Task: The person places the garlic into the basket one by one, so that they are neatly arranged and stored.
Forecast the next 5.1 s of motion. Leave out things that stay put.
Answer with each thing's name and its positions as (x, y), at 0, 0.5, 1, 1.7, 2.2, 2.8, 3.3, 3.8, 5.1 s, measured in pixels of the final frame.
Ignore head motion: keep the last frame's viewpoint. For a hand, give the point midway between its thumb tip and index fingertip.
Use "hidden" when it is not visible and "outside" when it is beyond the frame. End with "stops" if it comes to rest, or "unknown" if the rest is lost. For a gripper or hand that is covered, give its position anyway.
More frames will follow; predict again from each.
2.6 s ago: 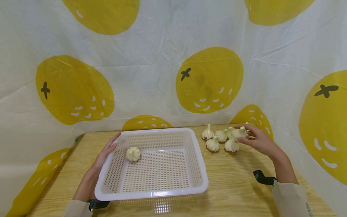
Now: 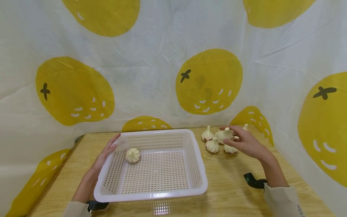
white garlic bulb: (226, 135) (219, 137) (213, 139) (201, 138) (193, 136) (184, 132) (172, 132) (161, 132) (150, 141)
right hand: (225, 135) (219, 138) (213, 139) (201, 139) (193, 137) (182, 134) (171, 134) (159, 134) (150, 142)

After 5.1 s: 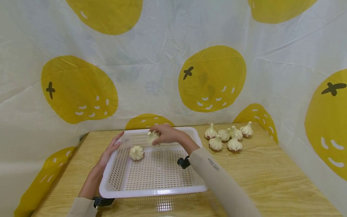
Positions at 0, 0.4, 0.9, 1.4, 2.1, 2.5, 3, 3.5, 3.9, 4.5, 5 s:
white garlic bulb: (153, 138) (152, 144) (152, 149) (151, 152) stops
right hand: (153, 139) (152, 144) (152, 150) (151, 153) (152, 152) (151, 152) (151, 151) (152, 151) (153, 150) (151, 143) (156, 135)

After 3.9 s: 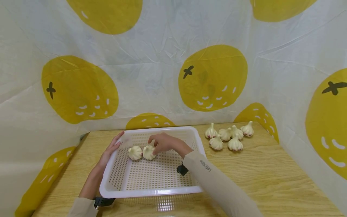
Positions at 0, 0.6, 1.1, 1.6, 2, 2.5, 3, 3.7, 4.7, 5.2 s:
right hand: (153, 150) (151, 142) (156, 134) (178, 119) (209, 112) (242, 111) (256, 118) (255, 125) (255, 127) (256, 124)

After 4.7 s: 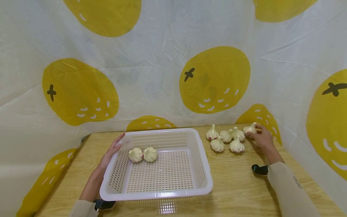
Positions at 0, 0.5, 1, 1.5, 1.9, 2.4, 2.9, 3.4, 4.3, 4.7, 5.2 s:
white garlic bulb: (250, 130) (251, 127) (249, 122) (242, 119) (237, 118) (233, 117) (230, 118) (224, 120) (217, 122) (213, 123) (208, 125)
right hand: (256, 129) (257, 125) (255, 120) (248, 118) (243, 118) (239, 117) (237, 118) (231, 119) (222, 122) (218, 123) (213, 125)

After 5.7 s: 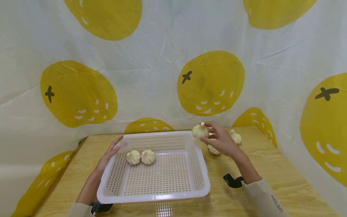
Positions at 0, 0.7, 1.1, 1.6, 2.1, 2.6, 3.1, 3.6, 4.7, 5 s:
white garlic bulb: (201, 131) (193, 136) (186, 136) (181, 135) (174, 134) (167, 136) (163, 141) (161, 146) (163, 152) (164, 153)
right hand: (205, 132) (196, 137) (190, 137) (183, 136) (176, 135) (168, 136) (165, 142) (163, 147) (166, 154) (167, 155)

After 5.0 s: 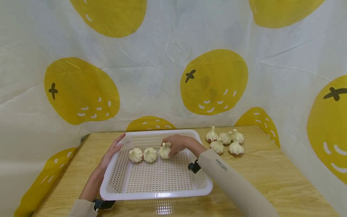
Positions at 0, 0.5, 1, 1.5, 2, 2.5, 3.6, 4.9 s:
right hand: (169, 154) (167, 152) (167, 153) (167, 154) (167, 153) (168, 154) (170, 138) (212, 127)

